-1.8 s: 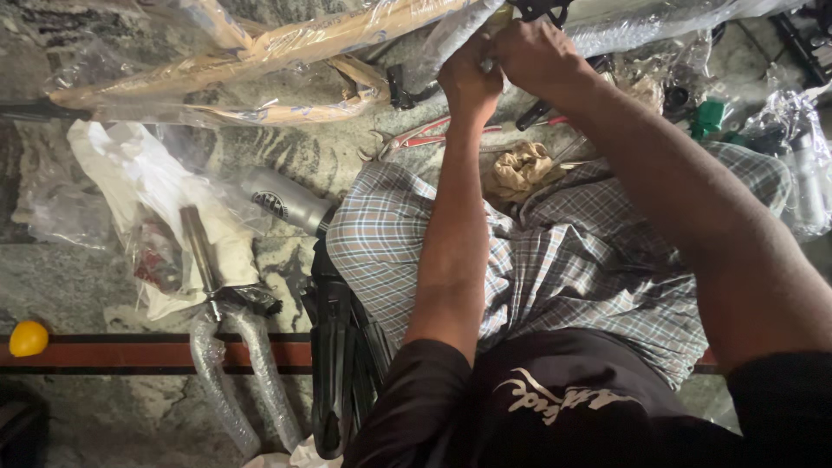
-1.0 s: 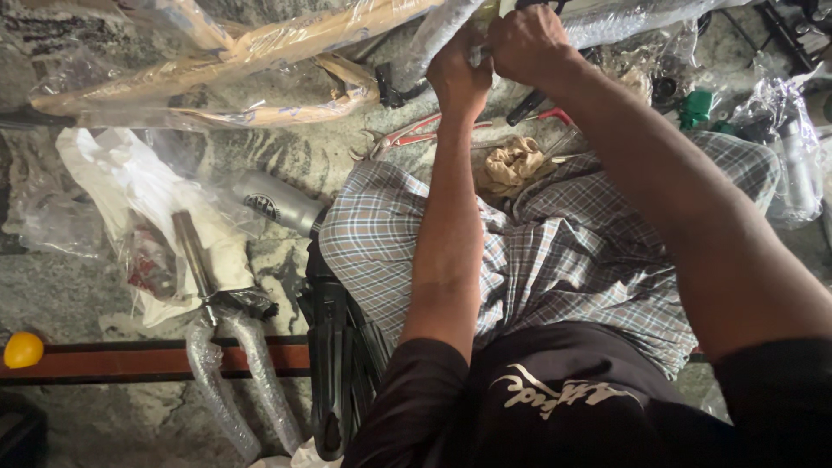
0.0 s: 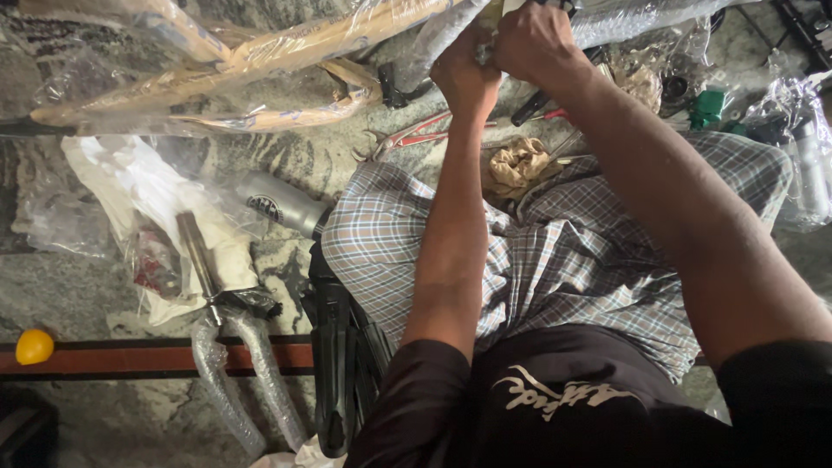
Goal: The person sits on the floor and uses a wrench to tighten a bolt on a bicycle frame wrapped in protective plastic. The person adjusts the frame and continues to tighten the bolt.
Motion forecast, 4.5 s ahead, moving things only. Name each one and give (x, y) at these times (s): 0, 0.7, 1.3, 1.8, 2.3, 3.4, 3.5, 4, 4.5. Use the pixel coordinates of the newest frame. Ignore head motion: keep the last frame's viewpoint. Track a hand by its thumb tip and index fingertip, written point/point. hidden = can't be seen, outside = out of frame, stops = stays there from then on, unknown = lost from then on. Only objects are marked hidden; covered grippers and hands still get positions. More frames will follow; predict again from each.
left hand: (493, 51)/(486, 37) (501, 50)/(504, 43) (506, 52)/(502, 41) (504, 54)/(497, 42) (496, 53)/(489, 39) (488, 55)/(494, 48) (491, 56)/(493, 45) (491, 49)/(490, 46) (502, 49)/(497, 48)
right hand: (501, 46)/(518, 38) (520, 47)/(511, 39) (518, 43)/(514, 41) (506, 61)/(505, 45) (498, 59)/(503, 42) (514, 49)/(520, 38) (502, 52)/(512, 39) (504, 57)/(515, 52) (489, 55)/(507, 41)

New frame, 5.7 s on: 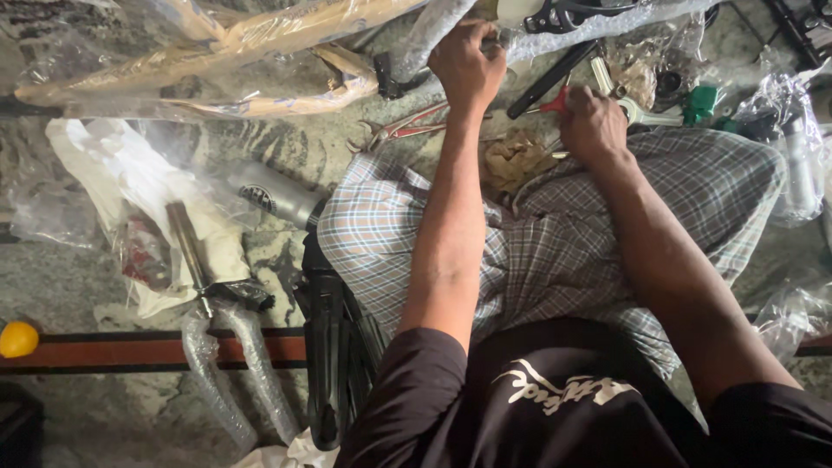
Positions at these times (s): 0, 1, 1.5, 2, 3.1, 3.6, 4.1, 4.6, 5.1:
red Y-shaped hex wrench: (559, 104) outside outside outside (545, 54) (568, 56) (548, 73) (531, 10) outside
plastic-wrapped bicycle frame: (364, 18) (368, 18) (369, 19) (371, 15) (377, 13) (381, 5) (377, 5) (378, 5) (373, 14)
left hand: (496, 48)/(490, 33) (502, 32)/(492, 25) stops
right hand: (561, 111)/(568, 104) outside outside (550, 2)/outside (540, 62)/(531, 44) (559, 57)/(547, 52) (534, 76)/(524, 55) (535, 4)/(526, 2) outside

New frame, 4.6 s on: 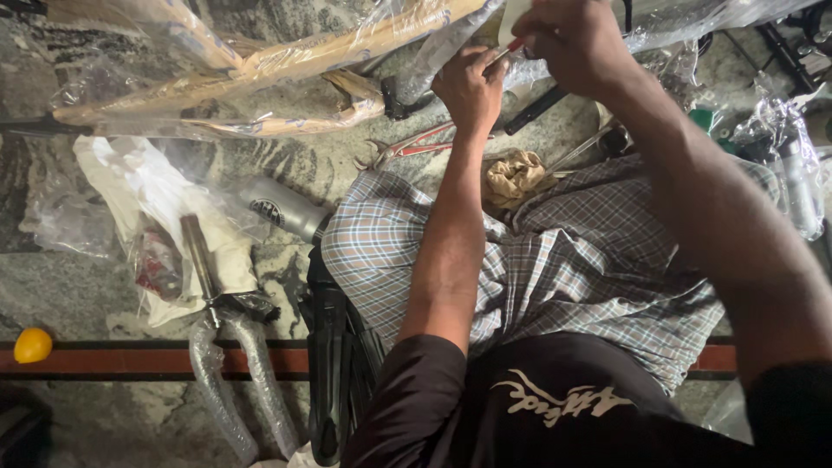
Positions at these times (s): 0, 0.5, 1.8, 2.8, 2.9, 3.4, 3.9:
red Y-shaped hex wrench: (523, 39) (509, 22) (507, 30) (511, 44) stops
left hand: (504, 61)/(495, 53) (500, 61)/(495, 58) (504, 60)/(495, 59) (500, 71)/(502, 54) (522, 61)/(511, 55) (509, 58)/(503, 51) (503, 69)/(504, 54)
right hand: (530, 33)/(521, 32) (508, 21)/(525, 16) (514, 25)/(503, 27) (536, 45)/(533, 47) (527, 53)/(529, 55) (482, 52)/(486, 45) (518, 47)/(520, 47)

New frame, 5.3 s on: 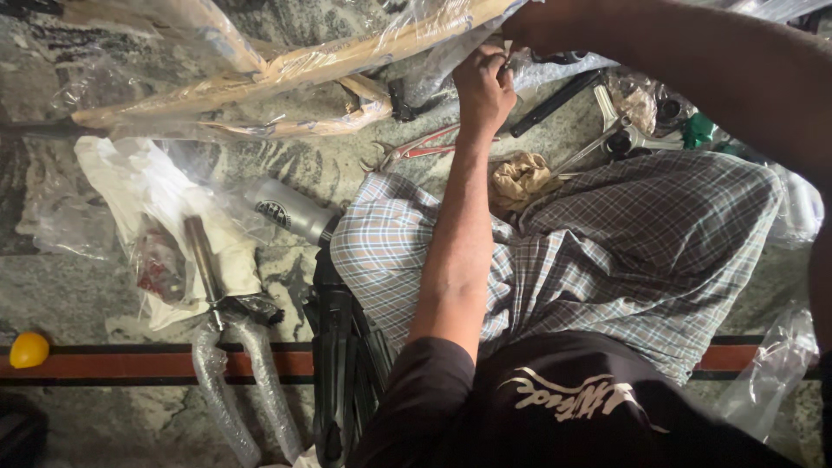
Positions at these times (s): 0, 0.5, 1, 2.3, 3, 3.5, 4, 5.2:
right hand: (525, 50)/(509, 43) (517, 45)/(513, 41) (523, 43)/(524, 43) (504, 37)/(526, 38) (523, 27)/(545, 29) (506, 37)/(516, 26) (551, 1)/(544, 8) (516, 52)/(509, 53)

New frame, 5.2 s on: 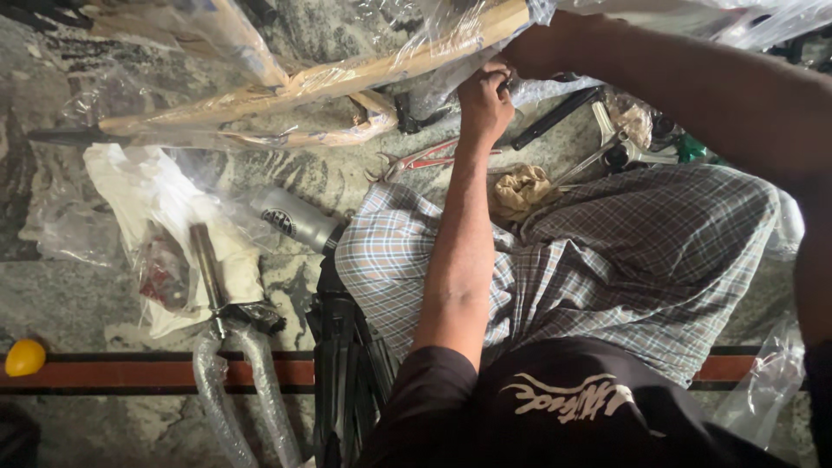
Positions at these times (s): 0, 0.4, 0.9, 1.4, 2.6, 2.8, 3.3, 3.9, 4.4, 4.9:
red Y-shaped hex wrench: hidden (513, 59) (516, 64) (522, 65) (516, 64) (517, 67) (521, 74) (525, 81) hidden hidden
right hand: (517, 62)/(510, 63) (508, 59)/(512, 58) (520, 56)/(516, 56) (516, 60)/(508, 55) (527, 58)/(527, 56) (518, 56)/(516, 54) (519, 67)/(510, 62) (519, 75)/(506, 70) (521, 81)/(514, 78) (519, 95)/(499, 86)

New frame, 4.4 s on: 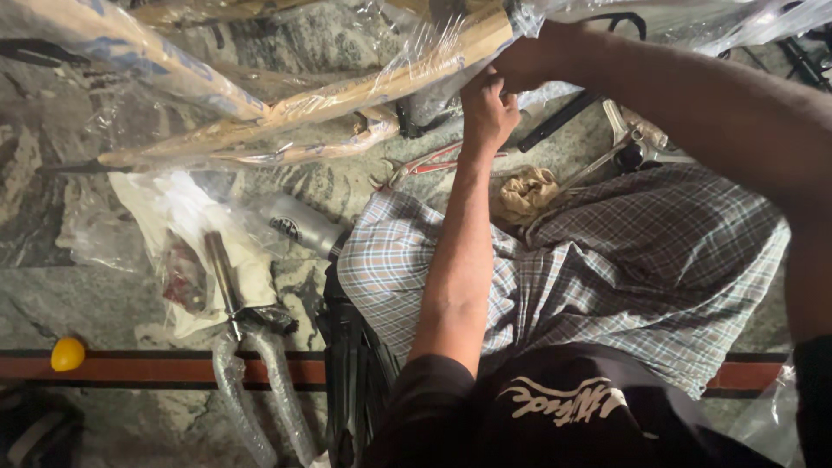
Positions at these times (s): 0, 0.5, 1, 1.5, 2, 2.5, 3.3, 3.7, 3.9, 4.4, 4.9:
red Y-shaped hex wrench: hidden hidden hidden (539, 77) hidden hidden hidden hidden (541, 80) (517, 76) hidden
plastic-wrapped bicycle frame: (404, 79) (409, 85) (423, 85) (414, 82) (414, 80) (421, 85) (425, 96) (438, 107) (427, 97) (415, 89) (422, 92)
left hand: (508, 90)/(505, 82) (511, 95)/(501, 86) (515, 97)/(506, 86) (520, 91)/(511, 89) (518, 90)/(511, 90) (515, 89)/(510, 83) (515, 96)/(505, 81) (524, 98)/(511, 86) (520, 97)/(510, 88) (521, 94)/(511, 91) (524, 91)/(512, 86)
right hand: (524, 80)/(517, 77) (525, 93)/(505, 85) (509, 88)/(495, 86) (521, 75)/(513, 65) (530, 89)/(522, 78) (540, 82)/(516, 86) (502, 89)/(487, 89) (493, 76)/(481, 72) (507, 75)/(496, 69) (528, 72)/(518, 62) (513, 72)/(502, 62)

